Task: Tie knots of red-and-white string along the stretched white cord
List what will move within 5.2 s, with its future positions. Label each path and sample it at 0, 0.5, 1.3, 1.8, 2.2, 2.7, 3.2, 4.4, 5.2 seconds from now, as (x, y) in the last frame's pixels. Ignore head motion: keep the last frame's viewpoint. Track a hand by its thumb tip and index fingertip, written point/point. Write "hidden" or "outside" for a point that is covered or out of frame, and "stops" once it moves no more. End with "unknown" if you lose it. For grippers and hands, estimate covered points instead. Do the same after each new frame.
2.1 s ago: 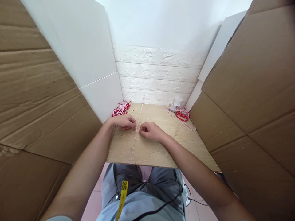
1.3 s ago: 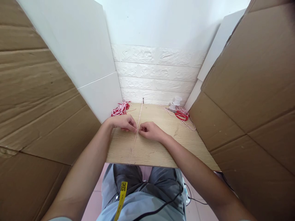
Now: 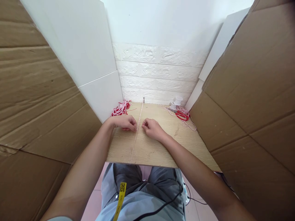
right hand: (143, 127)/(143, 128) (142, 131)/(136, 125) (140, 131)/(141, 130) (142, 130)/(140, 128) (139, 131)/(140, 130) (140, 129)/(140, 128) (140, 128)/(140, 125) (139, 133)/(138, 122) (138, 131)/(137, 121)

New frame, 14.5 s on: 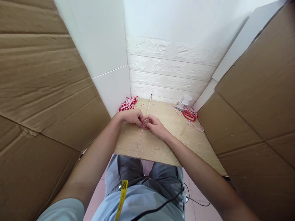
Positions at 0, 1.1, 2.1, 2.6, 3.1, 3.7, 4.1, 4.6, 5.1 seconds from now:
left hand: (141, 126)/(143, 127) (141, 128)/(143, 127) (139, 120)/(139, 121) (140, 118)/(138, 119) (141, 119)/(139, 119) (143, 125)/(141, 126) (142, 126)/(140, 127) (139, 124)/(137, 125) (139, 123)/(137, 124)
right hand: (146, 125)/(143, 121) (146, 125)/(143, 121) (149, 127)/(145, 120) (152, 127)/(147, 123) (151, 129)/(147, 127) (144, 126)/(145, 127) (145, 126)/(147, 129) (146, 126)/(149, 131) (147, 127)/(149, 131)

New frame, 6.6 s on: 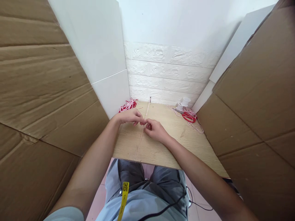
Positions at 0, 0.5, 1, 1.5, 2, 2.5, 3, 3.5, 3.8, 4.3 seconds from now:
left hand: (145, 123)/(141, 126) (142, 127)/(144, 125) (145, 128)/(146, 127) (145, 126)/(142, 127) (141, 131)/(138, 131) (142, 132)/(140, 132) stops
right hand: (147, 130)/(143, 127) (148, 129)/(146, 126) (148, 124)/(147, 120) (144, 127)/(145, 118) (145, 131)/(144, 130) (146, 131)/(144, 129) (147, 129)/(146, 128) (148, 128)/(148, 129) (145, 130)/(144, 125) (146, 131)/(147, 129)

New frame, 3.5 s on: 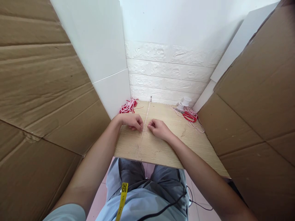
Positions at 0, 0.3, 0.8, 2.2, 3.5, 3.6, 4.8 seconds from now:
left hand: (142, 132)/(140, 132) (142, 132)/(140, 132) (143, 132)/(141, 132) (142, 129)/(140, 130) (142, 126)/(141, 127) (141, 124)/(139, 125) (142, 122)/(141, 122)
right hand: (148, 127)/(149, 128) (146, 129)/(145, 124) (146, 130)/(147, 129) (145, 129)/(145, 121) (148, 129)/(147, 123) (148, 130)/(147, 123) (146, 130)/(147, 129)

